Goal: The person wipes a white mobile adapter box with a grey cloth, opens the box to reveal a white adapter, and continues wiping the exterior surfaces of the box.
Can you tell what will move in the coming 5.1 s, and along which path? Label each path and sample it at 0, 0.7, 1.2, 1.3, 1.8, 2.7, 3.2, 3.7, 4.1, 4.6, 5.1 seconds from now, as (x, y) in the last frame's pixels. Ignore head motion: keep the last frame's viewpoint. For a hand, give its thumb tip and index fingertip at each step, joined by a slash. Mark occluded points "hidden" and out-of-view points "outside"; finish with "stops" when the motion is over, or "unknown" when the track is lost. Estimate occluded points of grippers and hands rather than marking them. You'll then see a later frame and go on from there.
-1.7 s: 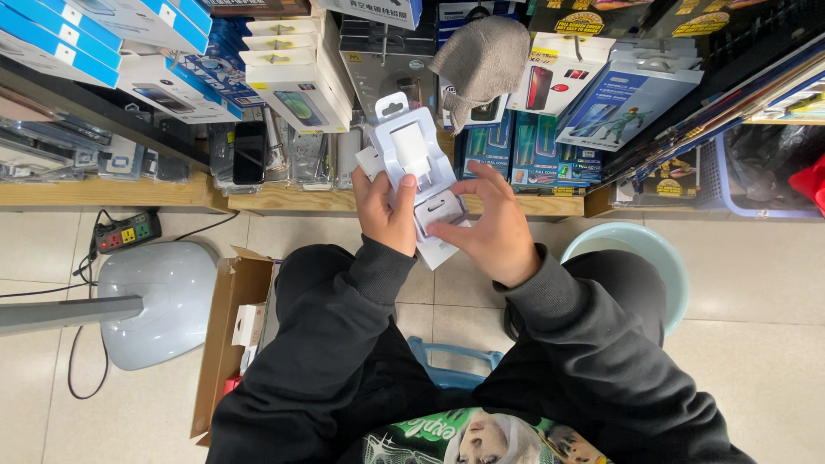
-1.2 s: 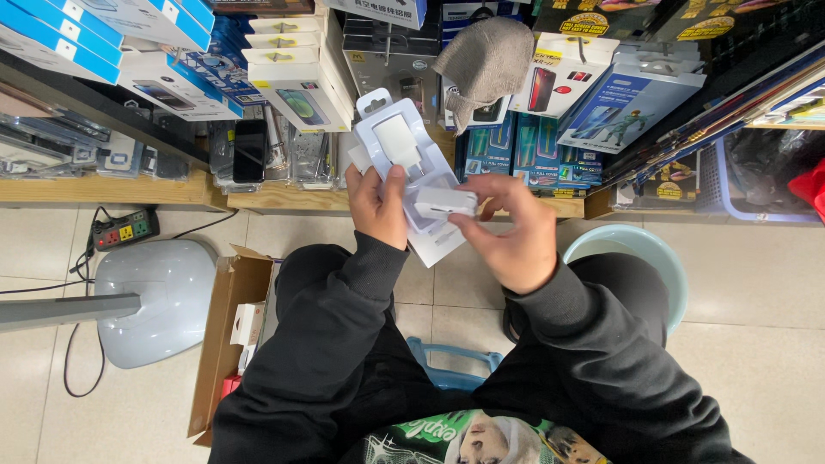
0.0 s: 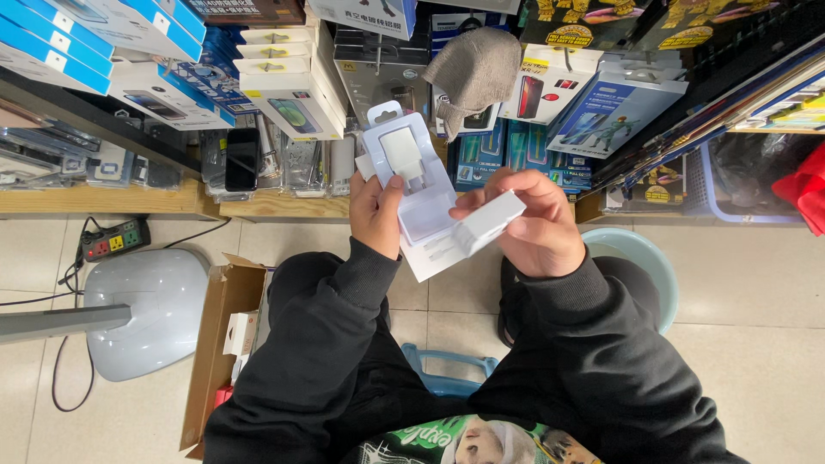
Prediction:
white 25W PD adapter box: (425, 255) (430, 256) (435, 252) (434, 252) (434, 259) (427, 254) (429, 232) (440, 254) (450, 241) (459, 269) (448, 260)
lavender plastic tray with white adapter: (411, 174) (419, 177) (419, 175) (418, 175) (419, 179) (483, 198) (540, 164) (547, 154) (549, 150) (528, 151) (541, 146)
small white cable box: (487, 222) (492, 263) (447, 211) (439, 217) (430, 227) (471, 236) (523, 196) (517, 188) (515, 182) (486, 185) (494, 178)
left hand: (397, 177)/(402, 168) (404, 182)/(407, 176) (404, 181)/(406, 180) (403, 180)/(407, 185) (405, 182)/(412, 193) (427, 204)/(432, 196) (431, 217)/(427, 175) (444, 249)/(449, 212) (446, 255)/(453, 197) (461, 260)/(461, 223) (453, 236)/(454, 218)
right hand: (510, 226)/(504, 179) (488, 301)/(524, 299) (459, 205)/(463, 188) (450, 215)/(455, 195) (437, 224)/(463, 180) (514, 154)/(497, 163) (589, 117)/(563, 119) (599, 109)/(581, 115) (609, 106)/(590, 108) (583, 120)/(568, 130) (599, 119)/(583, 125)

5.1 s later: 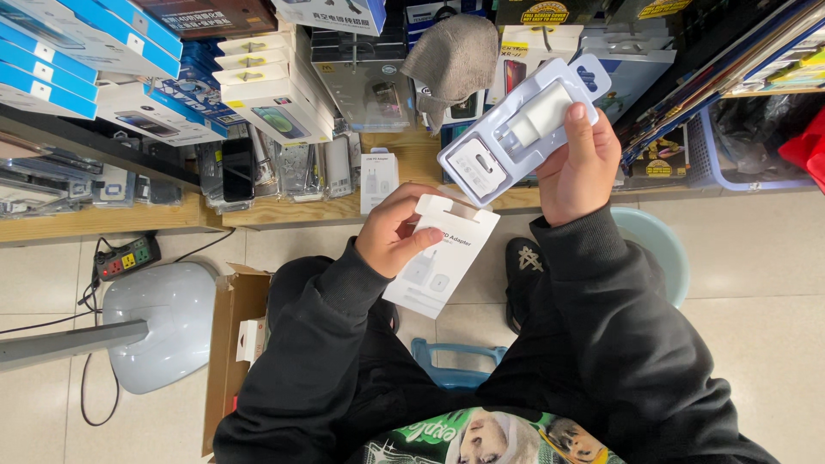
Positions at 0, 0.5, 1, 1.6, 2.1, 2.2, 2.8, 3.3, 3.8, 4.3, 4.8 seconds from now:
white 25W PD adapter box: (438, 255) (443, 255) (435, 258) (435, 254) (432, 242) (430, 239) (430, 216) (434, 207) (440, 215) stops
lavender plastic tray with white adapter: (522, 133) (505, 141) (500, 149) (491, 150) (457, 171) (452, 181) (438, 194) (434, 206) (440, 216) (439, 215) (445, 220)
small white cable box: (478, 169) (465, 192) (468, 199) (461, 196) hidden hidden hidden hidden hidden hidden hidden
left hand: (441, 231)/(441, 213) (439, 229)/(439, 204) (437, 229)/(429, 205) (437, 221)/(425, 199) (427, 216)/(407, 195) (426, 215)/(406, 195) (427, 219)/(403, 202) (432, 216)/(424, 223) (440, 220)/(440, 229) stops
right hand: (578, 100)/(563, 108) (554, 119)/(547, 131) (537, 119)/(533, 135) (526, 122)/(519, 132) (454, 187)/(468, 166) (449, 189)/(458, 187) (450, 196)/(455, 189) (451, 199)/(461, 196) (451, 200)/(467, 190) (449, 203)/(458, 197) (461, 201)/(459, 197)

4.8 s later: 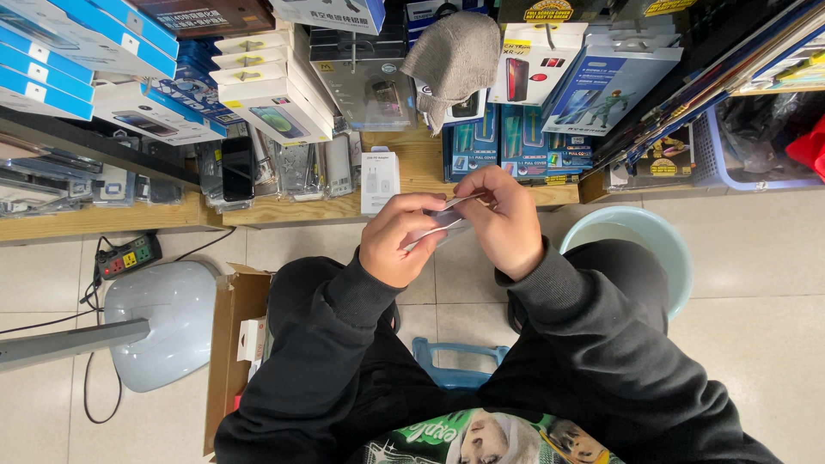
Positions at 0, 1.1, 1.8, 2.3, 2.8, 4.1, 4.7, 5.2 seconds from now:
white 25W PD adapter box: (442, 222) (424, 229) (430, 232) (421, 227) (430, 228) (409, 194) (419, 183) (428, 181)
lavender plastic tray with white adapter: (446, 222) (429, 195) hidden hidden hidden (373, 162) (368, 187) (372, 183)
left hand: (444, 225)/(438, 227) (423, 218)/(384, 184) (420, 210)/(417, 213) (401, 202)/(406, 231) (419, 215)/(417, 210) (398, 200)/(354, 154) (411, 218)/(356, 145) (408, 210)/(367, 146)
right hand: (462, 201)/(461, 198) (439, 216)/(451, 198) (447, 202)/(460, 214) (432, 231)/(444, 234) (448, 201)/(459, 201) (425, 219)/(427, 189) (437, 202)/(432, 176) (442, 197)/(430, 174)

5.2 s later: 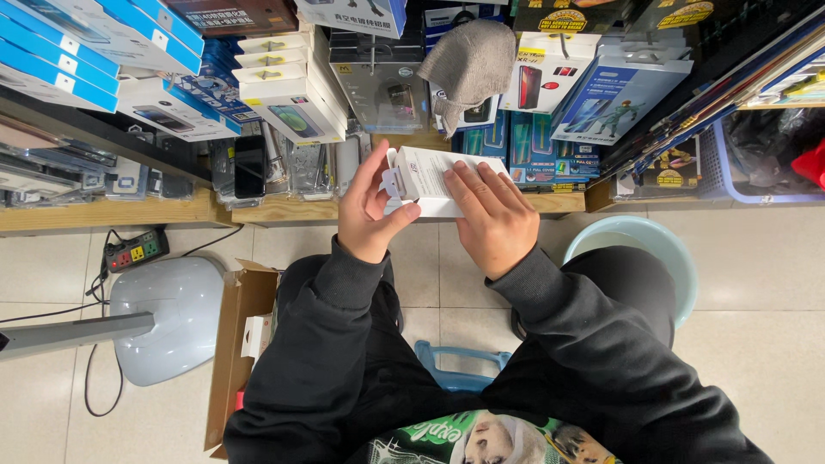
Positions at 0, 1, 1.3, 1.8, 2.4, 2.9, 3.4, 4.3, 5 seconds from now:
white 25W PD adapter box: (443, 182) (433, 225) (444, 236) (447, 233) (416, 228) (419, 224) (398, 230) (420, 232) (428, 217)
lavender plastic tray with white adapter: (388, 182) (422, 187) (438, 176) (439, 161) (434, 175) (428, 188) (390, 158) hidden (446, 192)
grey cloth: (468, 66) (468, 66) (468, 66) (468, 66) (468, 66) (468, 66) (477, 74) (436, 189) (474, 182)
left hand: (422, 209)/(384, 146) (429, 212)/(413, 169) (428, 205)/(410, 182) (439, 204)/(428, 165) (440, 254)/(414, 206) (440, 249)/(413, 209) (369, 200)/(373, 176) (438, 244)/(411, 210) (447, 248)/(426, 210)
right hand: (455, 198)/(445, 174) (435, 223)/(448, 191) (462, 196)/(468, 181) (476, 158)/(460, 169) (430, 237)/(424, 210) (498, 127)/(489, 124) (496, 78)/(500, 68) (461, 220)/(429, 200) (503, 155)/(450, 154)

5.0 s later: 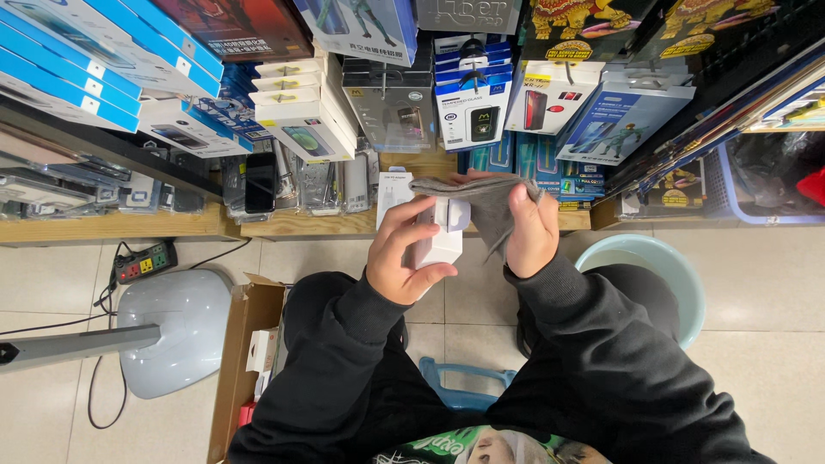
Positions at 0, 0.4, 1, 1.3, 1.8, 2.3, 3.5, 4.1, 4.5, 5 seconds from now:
white 25W PD adapter box: (438, 238) (427, 218) (394, 213) (415, 234) (398, 218) (408, 235) (233, 222) (271, 251) (269, 275) (275, 298)
lavender plastic tray with white adapter: (456, 214) (440, 195) (383, 160) (403, 165) (382, 158) (400, 169) hidden hidden hidden hidden
grey cloth: (485, 206) (469, 179) (452, 235) (474, 178) (403, 240) (412, 232) (514, 252) (481, 260) (467, 262) (466, 259)
left hand: (457, 269)/(437, 231) (460, 236)/(439, 215) (413, 202)/(371, 192) (401, 205)/(378, 181) (369, 184)/(388, 182) (377, 184)/(399, 174) (235, 231)/(212, 224) (268, 271)/(260, 258) (264, 278)/(261, 286) (278, 308)/(278, 309)
right hand: (514, 181)/(461, 177) (494, 216)/(458, 177) (480, 226)/(467, 246) (493, 214)/(455, 189) (396, 308)/(369, 256) (410, 281)/(393, 226) (566, 229)/(540, 208) (522, 233)/(506, 228) (502, 229)/(495, 230) (504, 223)/(493, 223)

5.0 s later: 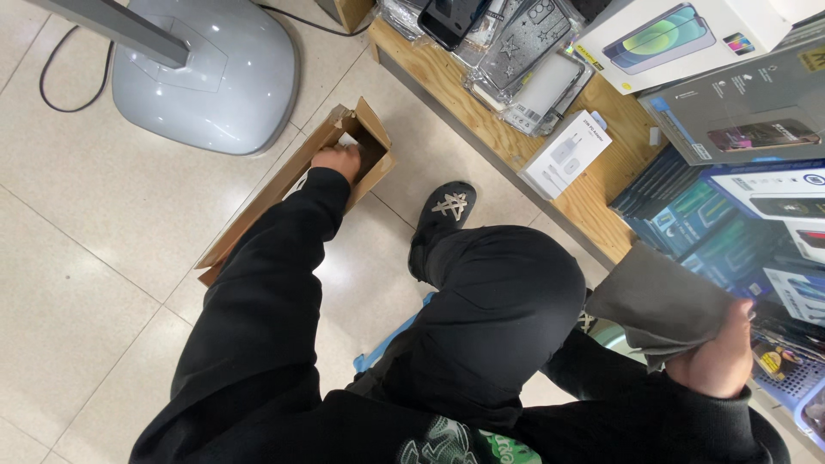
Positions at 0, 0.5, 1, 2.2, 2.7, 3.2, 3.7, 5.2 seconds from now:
grey cloth: (657, 303) (662, 300) (677, 296) outside outside outside outside outside
white 25W PD adapter box: (566, 155) (566, 155) (566, 155) (567, 84) (628, 132) outside outside outside
left hand: (345, 154)/(345, 155) (357, 157)/(355, 155) (351, 154)/(354, 148) (550, 126)/(518, 120) (595, 200)/(578, 137) outside outside outside
right hand: (746, 306)/(710, 282) (752, 298)/(708, 274) (768, 297)/(728, 279) outside outside outside outside outside

